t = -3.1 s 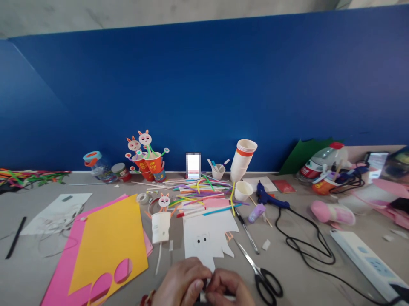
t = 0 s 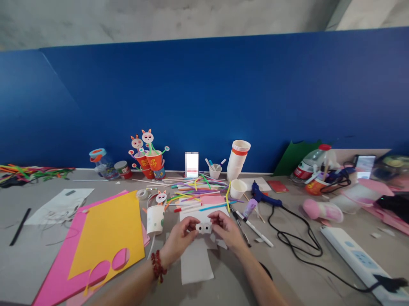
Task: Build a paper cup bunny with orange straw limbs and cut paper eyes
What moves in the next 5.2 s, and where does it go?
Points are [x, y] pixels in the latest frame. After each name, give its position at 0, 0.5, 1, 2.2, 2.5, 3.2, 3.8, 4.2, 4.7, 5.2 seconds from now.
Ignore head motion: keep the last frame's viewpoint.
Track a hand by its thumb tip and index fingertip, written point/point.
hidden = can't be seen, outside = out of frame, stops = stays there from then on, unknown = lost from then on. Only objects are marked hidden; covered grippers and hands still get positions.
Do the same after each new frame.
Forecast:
left hand: [197, 231]/[199, 223] [200, 228]/[199, 227] [197, 228]/[196, 224] [195, 228]/[196, 223] [195, 228]/[196, 222] [195, 228]/[196, 222] [195, 228]/[196, 223] [195, 227]/[196, 222] [195, 225]/[194, 228] [195, 225]/[193, 232]

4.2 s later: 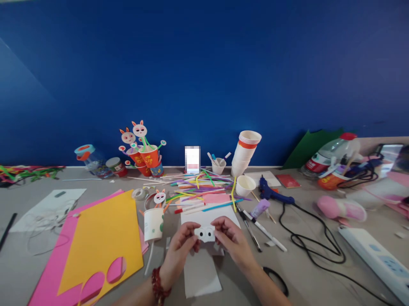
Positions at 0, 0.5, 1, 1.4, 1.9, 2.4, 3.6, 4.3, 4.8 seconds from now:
white marker with black tip: [267, 233] [267, 233] [267, 233] [267, 233] [267, 233] [267, 233] [267, 233] [261, 233] [231, 250]
left hand: [198, 234]/[199, 227] [199, 233]/[198, 234] [198, 232]/[196, 239] [197, 232]/[196, 239] [198, 233]/[196, 239] [203, 246]/[201, 228] [199, 236]/[196, 225] [201, 244]/[202, 226] [207, 255]/[210, 253]
right hand: [212, 230]/[212, 226] [212, 230]/[213, 226] [213, 230]/[212, 226] [213, 230]/[213, 226] [213, 229]/[213, 226] [212, 230]/[211, 227] [274, 285]/[276, 286] [272, 245]/[269, 244] [211, 242]/[217, 255]

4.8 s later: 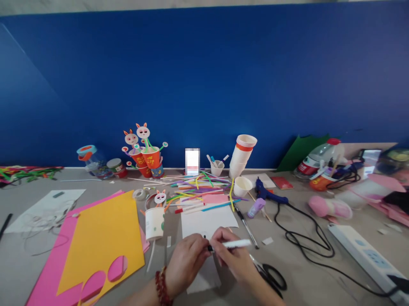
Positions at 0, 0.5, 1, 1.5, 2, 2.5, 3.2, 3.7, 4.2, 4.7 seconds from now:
white marker with black tip: [231, 245] [282, 216] [225, 229] [225, 232] stops
left hand: [209, 250]/[211, 250] [200, 236]/[199, 259] [212, 266]/[213, 264] [205, 260]/[208, 242] stops
right hand: [214, 236]/[218, 250] [259, 206]/[258, 224] [212, 228]/[213, 231] [214, 232]/[217, 237] [212, 232]/[216, 238] stops

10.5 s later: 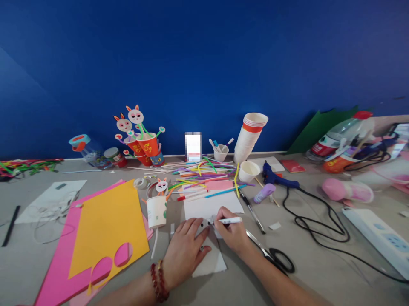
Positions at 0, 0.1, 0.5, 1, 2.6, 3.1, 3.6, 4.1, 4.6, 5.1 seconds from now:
white marker with black tip: [228, 221] [228, 220] [231, 220] [238, 220] [220, 261] [227, 271] [235, 280] [275, 232] [279, 230] [279, 230]
left hand: [207, 246]/[210, 230] [207, 246]/[210, 229] [206, 245]/[209, 230] [206, 242]/[210, 229] [202, 275]/[205, 243] [199, 290]/[205, 256] [205, 280]/[212, 266] [203, 239]/[203, 217] [198, 230]/[202, 213] [198, 230]/[203, 213]
right hand: [216, 220]/[219, 225] [216, 219]/[219, 225] [216, 218]/[220, 225] [223, 216]/[224, 222] [204, 266]/[203, 264] [207, 279]/[206, 278] [206, 280]/[200, 280] [266, 224]/[251, 219] [264, 229]/[247, 222] [215, 227]/[211, 220]

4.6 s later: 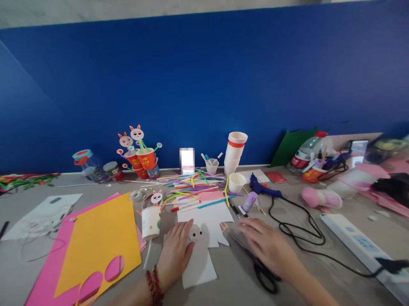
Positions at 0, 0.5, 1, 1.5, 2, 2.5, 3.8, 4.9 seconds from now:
small white paper with drawn eyes: [197, 233] [197, 233] [198, 237] [198, 237] [199, 237] [199, 227] [193, 228] [191, 214]
black-handled scissors: [258, 265] [258, 265] [258, 265] [258, 265] [258, 265] [258, 265] hidden [206, 235]
left hand: [190, 240]/[194, 222] [190, 240]/[195, 222] [191, 240]/[198, 232] [191, 240]/[197, 227] [191, 240]/[198, 227] [204, 233]/[201, 234] [196, 232]/[197, 236] [194, 219]/[196, 217]
right hand: [250, 234]/[235, 228] [207, 236]/[203, 230] [208, 237]/[202, 232] [209, 237]/[204, 234] [210, 233]/[206, 233] [210, 222]/[208, 223] unknown

